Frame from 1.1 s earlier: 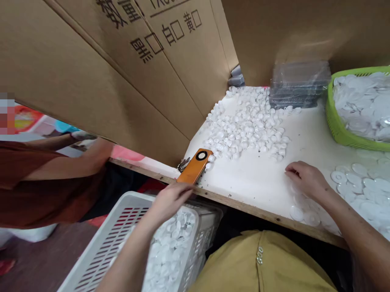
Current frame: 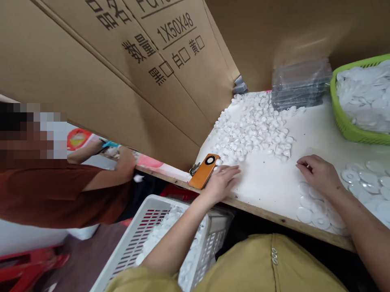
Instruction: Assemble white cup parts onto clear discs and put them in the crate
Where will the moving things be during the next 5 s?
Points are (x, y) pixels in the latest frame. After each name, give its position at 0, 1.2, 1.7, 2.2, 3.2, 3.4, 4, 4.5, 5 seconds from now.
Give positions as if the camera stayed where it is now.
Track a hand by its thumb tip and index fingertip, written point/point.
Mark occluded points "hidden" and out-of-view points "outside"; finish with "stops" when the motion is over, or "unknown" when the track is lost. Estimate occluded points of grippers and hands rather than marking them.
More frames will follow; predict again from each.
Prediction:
small white cup part: hidden hidden hidden (273, 148) (275, 179) (275, 180) (272, 179) stops
clear round disc: hidden hidden hidden hidden hidden (306, 181) (273, 181) (272, 177) (274, 177)
left hand: (235, 179)/(239, 174) (283, 152)/(280, 148) unknown
right hand: (300, 165)/(298, 165) (306, 152)/(304, 152) (307, 157)/(306, 154) (305, 157)/(304, 156) (302, 188)/(304, 182) (303, 181)/(308, 179) (271, 178)/(278, 177) (271, 179)/(277, 176) (274, 179)/(278, 175)

